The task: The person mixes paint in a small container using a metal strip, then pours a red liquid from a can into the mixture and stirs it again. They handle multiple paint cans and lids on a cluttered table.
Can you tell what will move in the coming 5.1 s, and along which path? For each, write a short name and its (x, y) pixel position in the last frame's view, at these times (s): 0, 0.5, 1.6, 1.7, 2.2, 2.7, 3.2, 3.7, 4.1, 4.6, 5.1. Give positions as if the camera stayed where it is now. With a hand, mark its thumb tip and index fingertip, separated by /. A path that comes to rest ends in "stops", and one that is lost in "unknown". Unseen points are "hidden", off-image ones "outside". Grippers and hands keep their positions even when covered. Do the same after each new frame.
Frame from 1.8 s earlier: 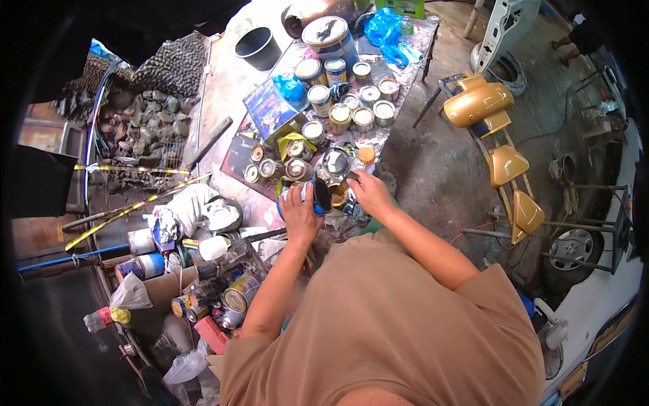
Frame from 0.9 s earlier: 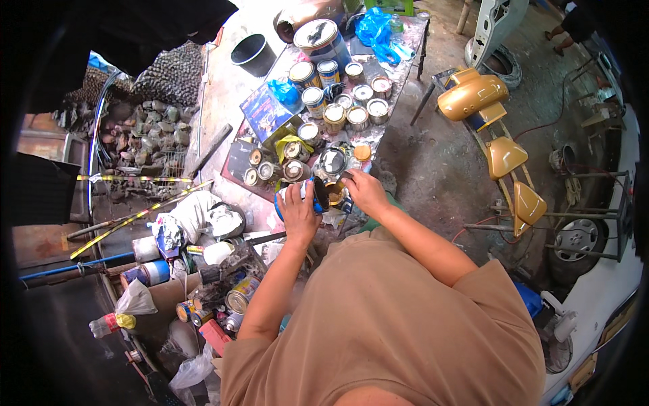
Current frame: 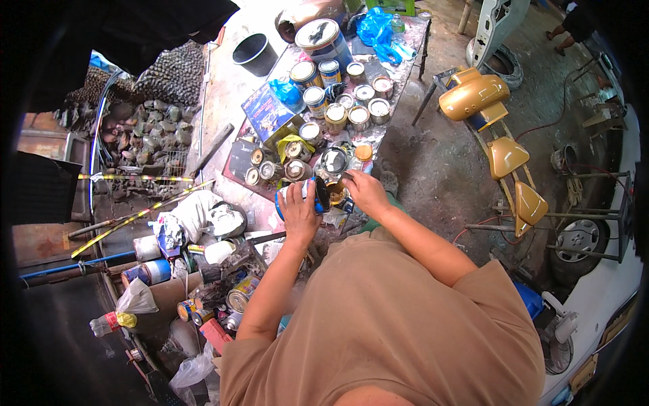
open blue can of black paint: (303, 198) (305, 197) (293, 211) (277, 205) (258, 193) (265, 191) stops
flat metal stirring strip: (343, 181) (344, 181) (345, 183) (344, 182) (346, 186) (346, 192) (342, 191) (344, 192) (342, 187) (366, 168) (377, 170)
left hand: (314, 214)/(311, 182) (316, 214)/(313, 182) (325, 221)/(285, 210) (310, 210)/(271, 208) (288, 194)/(253, 196) (294, 194)/(258, 196) (347, 218)/(318, 205) (360, 202)/(337, 188) (357, 200)/(336, 188) (357, 197)/(334, 179) (356, 200)/(335, 180)
right hand: (345, 181)/(346, 173) (346, 181)/(348, 174) (345, 183)/(349, 175) (344, 184)/(347, 179) (349, 190)/(348, 185) (350, 194)/(347, 189) (347, 191)/(342, 188) (349, 191)/(345, 188) (350, 192)/(344, 187) (376, 158)/(376, 158) (394, 155)/(392, 156)

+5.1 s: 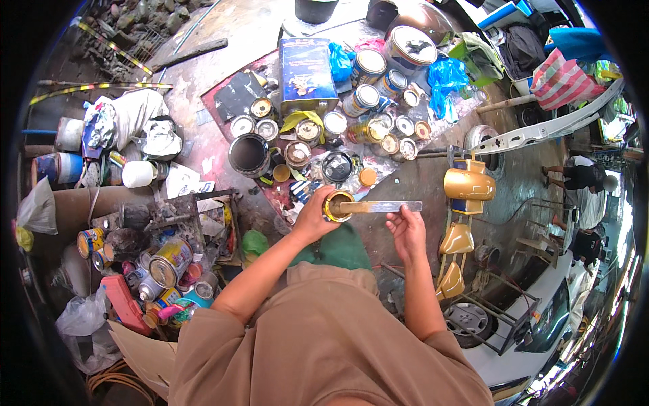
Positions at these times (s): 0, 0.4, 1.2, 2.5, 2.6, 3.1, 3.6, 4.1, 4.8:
small yellow can of gold paint: (339, 206) (338, 219) (335, 224) (352, 222) (352, 224) (382, 240) (432, 235) (465, 222) (461, 213)
flat metal stirring strip: (379, 207) (361, 223) (357, 230) (390, 215) (397, 216) (417, 235) (452, 239) (471, 224) (468, 216)
left hand: (340, 220)/(333, 190) (340, 232)/(331, 197) (336, 233)/(326, 199) (351, 232)/(341, 196) (351, 233)/(343, 197) (368, 253)/(375, 219) (405, 245)/(419, 213) (436, 233)/(448, 209) (436, 222)/(445, 202)
right hand: (405, 206)/(401, 205) (361, 230)/(361, 221) (359, 237)/(357, 227) (409, 214)/(404, 211) (423, 213)/(418, 211) (446, 235)/(440, 234) (473, 243)/(468, 242) (488, 225)/(485, 226) (480, 216)/(477, 217)

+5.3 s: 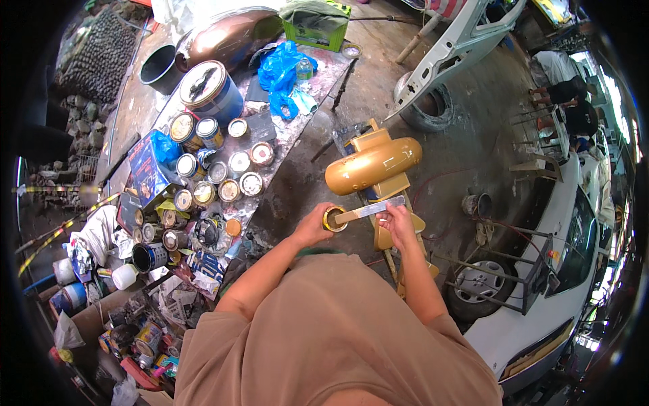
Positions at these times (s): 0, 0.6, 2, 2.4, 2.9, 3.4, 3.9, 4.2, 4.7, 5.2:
small yellow can of gold paint: (335, 218) (322, 214) (213, 285) (205, 292) (199, 282) (201, 278) (201, 276) (204, 271) (257, 270) (289, 264)
flat metal stirring strip: (370, 209) (334, 218) (201, 311) (186, 304) (186, 302) (186, 296) (190, 273) (214, 251) (288, 249) (331, 256)
left hand: (333, 234)/(333, 207) (322, 228)/(315, 199) (228, 293)/(198, 274) (219, 300)/(188, 282) (216, 286)/(181, 276) (217, 281)/(181, 271) (215, 279)/(181, 271) (219, 278)/(187, 264) (265, 287)/(248, 253) (289, 280)/(287, 248)
right hand: (388, 202)/(385, 204) (337, 220)/(335, 215) (210, 310)/(197, 307) (200, 313)/(186, 309) (194, 305)/(184, 304) (196, 299)/(184, 297) (193, 273)/(190, 268) (221, 236)/(221, 236) (313, 235)/(310, 234) (361, 249)/(355, 251)

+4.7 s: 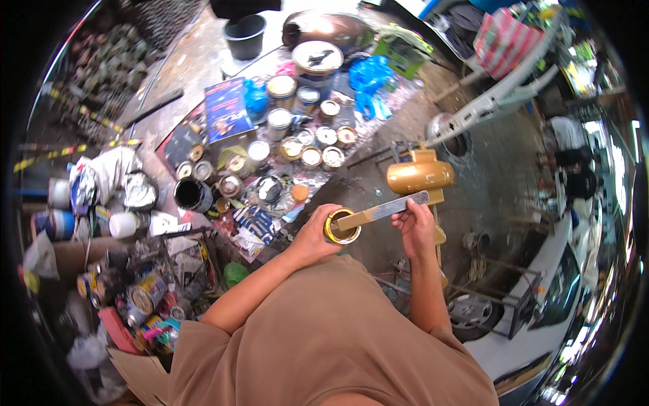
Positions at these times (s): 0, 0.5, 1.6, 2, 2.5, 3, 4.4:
small yellow can of gold paint: (342, 226) (367, 229) (371, 207) (372, 201) (369, 203) (368, 212) (275, 255)
flat metal stirring strip: (382, 210) (410, 225) (408, 203) (396, 211) (391, 218) (393, 215) (270, 267)
left hand: (343, 245)/(340, 208) (362, 245)/(370, 214) unknown
right hand: (410, 200)/(406, 200) (434, 223)/(428, 224) (425, 201)/(422, 202) (413, 217)/(410, 216) (405, 225)/(402, 225) (395, 219)/(392, 218) (277, 275)/(268, 262)

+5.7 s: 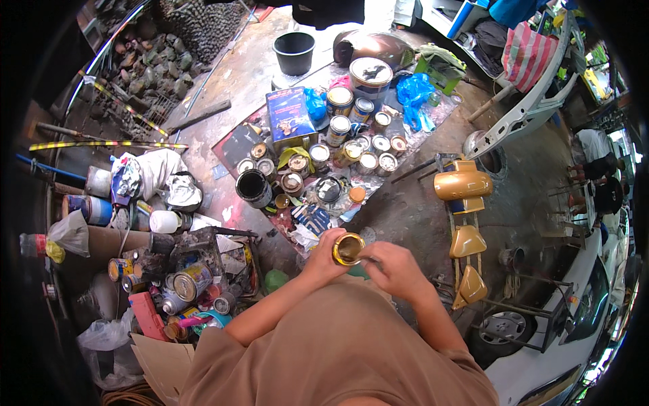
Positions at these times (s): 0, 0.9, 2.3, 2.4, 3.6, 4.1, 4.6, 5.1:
flat metal stirring strip: (365, 258) (353, 259) (348, 250) (349, 250) (386, 237) (388, 239) (405, 243) (402, 240)
right hand: (367, 260)/(364, 252) (353, 265)/(350, 253) (365, 256)/(355, 248) (365, 258)/(355, 250) (419, 231)/(414, 223) (418, 235)/(414, 228) (434, 245)/(433, 235) (435, 237)/(429, 231)

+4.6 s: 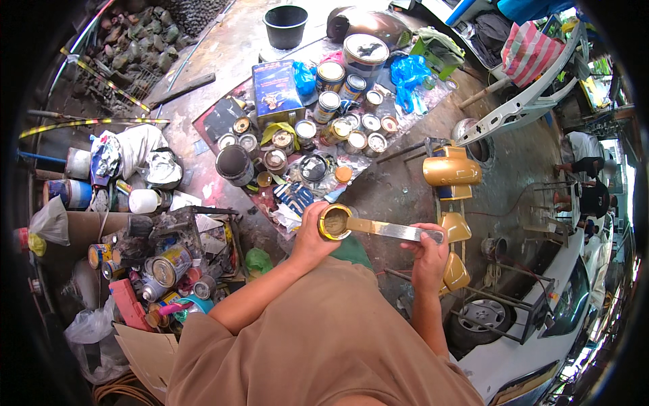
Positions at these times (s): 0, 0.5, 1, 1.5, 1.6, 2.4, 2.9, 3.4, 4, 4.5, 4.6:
small yellow can of gold paint: (336, 222) (335, 222) (340, 231) (344, 238) (344, 238) (315, 234) (319, 222) (301, 210) (292, 215) (284, 225) (284, 225)
flat metal stirring strip: (393, 230) (391, 226) (391, 226) (388, 228) (387, 228) (324, 236) (326, 222) (304, 191) (293, 194) (282, 208) (282, 208)
left hand: (341, 236)/(327, 204) (340, 240)/(327, 207) (342, 248)/(335, 213) (346, 257)/(342, 219) (347, 256)/(342, 219) (320, 248)/(302, 220) (328, 232)/(303, 207) (314, 215)/(287, 204) (309, 225)/(274, 215) (303, 273)/(295, 275) (303, 273)/(301, 273)
right hand: (424, 234)/(423, 224) (427, 227)/(421, 220) (433, 222)/(423, 217) (436, 218)/(426, 213) (422, 222)/(414, 215) (320, 249)/(314, 244) (328, 225)/(320, 216) (304, 185)/(298, 172) (296, 191)/(287, 163) (384, 145)/(385, 125) (387, 140)/(387, 117)

